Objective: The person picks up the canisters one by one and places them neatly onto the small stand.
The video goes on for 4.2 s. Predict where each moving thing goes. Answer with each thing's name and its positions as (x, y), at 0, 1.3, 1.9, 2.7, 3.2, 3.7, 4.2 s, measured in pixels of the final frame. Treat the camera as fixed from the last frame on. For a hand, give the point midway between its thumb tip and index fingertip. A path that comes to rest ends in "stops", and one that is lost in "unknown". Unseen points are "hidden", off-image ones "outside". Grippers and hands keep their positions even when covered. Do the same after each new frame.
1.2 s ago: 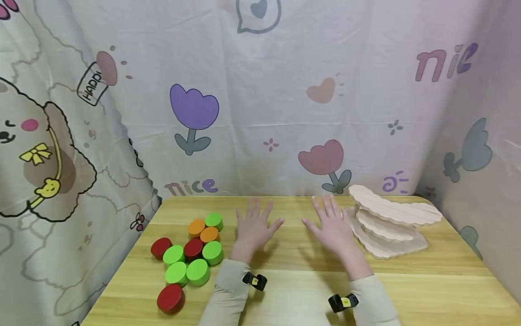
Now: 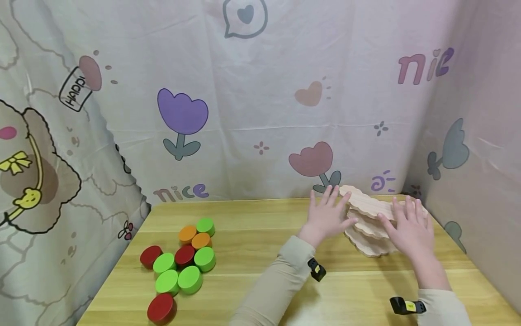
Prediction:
cream three-tier scalloped stand: (374, 222) (365, 222) (338, 222) (304, 223) (288, 223) stops
right hand: (386, 207) (390, 211) (360, 210) (324, 209) (309, 208) stops

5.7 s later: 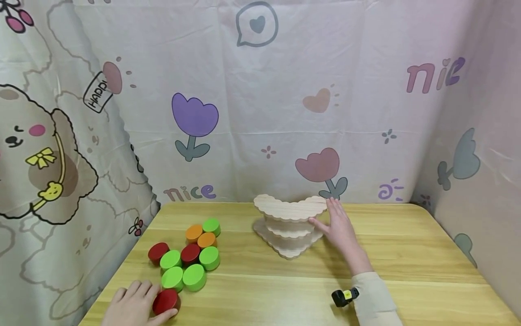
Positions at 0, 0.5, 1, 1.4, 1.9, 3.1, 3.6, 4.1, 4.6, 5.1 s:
red round canister: (167, 302) (171, 303) (195, 283) (220, 265) (245, 246) (294, 200) (305, 196) (314, 196) stops
left hand: (162, 309) (167, 308) (189, 287) (214, 268) (240, 248) (288, 201) (301, 196) (311, 194) (314, 192) (303, 200)

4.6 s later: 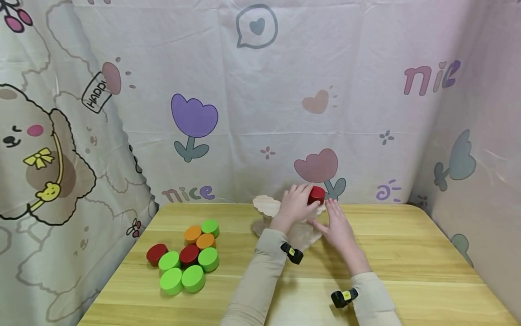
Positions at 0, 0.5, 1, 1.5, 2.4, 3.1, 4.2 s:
left hand: (313, 193) (303, 200) (285, 212) (268, 233) (215, 272) (190, 282) (194, 278)

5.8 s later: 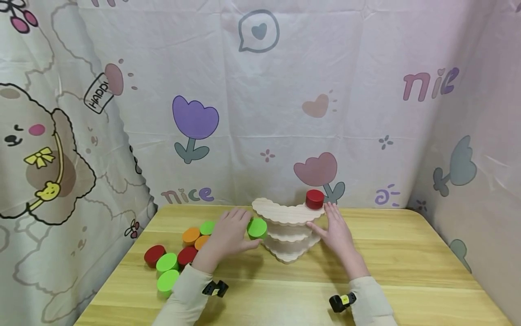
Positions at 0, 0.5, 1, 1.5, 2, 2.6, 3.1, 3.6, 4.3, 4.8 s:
green round canister: (257, 228) (277, 213) (291, 205) (298, 205) stops
left hand: (251, 233) (270, 217) (285, 208) (291, 208) (294, 206) (292, 205) (278, 214) (256, 233) (207, 253) (179, 273)

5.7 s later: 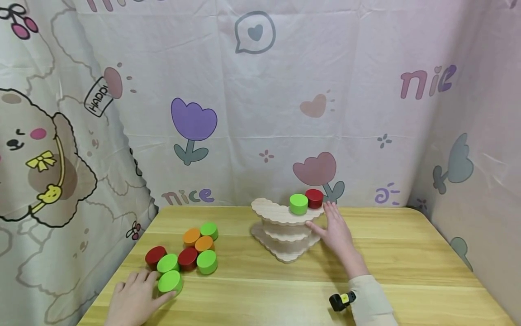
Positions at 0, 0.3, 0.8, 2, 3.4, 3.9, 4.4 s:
green round canister: (170, 283) (171, 282) (175, 284) (215, 254) (262, 209) (273, 205) (279, 204)
left hand: (161, 288) (162, 288) (167, 288) (208, 258) (255, 213) (267, 209) (273, 206)

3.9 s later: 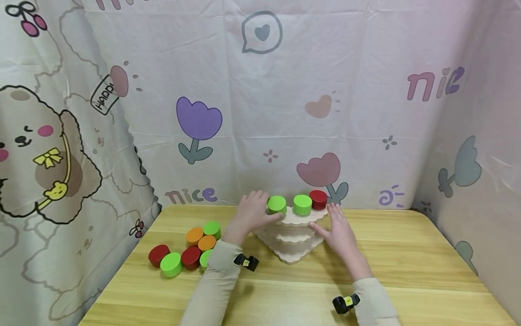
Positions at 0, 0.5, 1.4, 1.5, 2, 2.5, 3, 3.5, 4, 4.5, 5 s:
green round canister: (206, 260) (206, 260) (206, 260) (206, 260) (206, 260) (206, 260) (206, 260) (206, 260) (212, 261) (220, 259) (231, 244)
left hand: (271, 209) (277, 207) (273, 208) (271, 209) (255, 224) (231, 246) (209, 258) (201, 261) (203, 263) (214, 260) (224, 247)

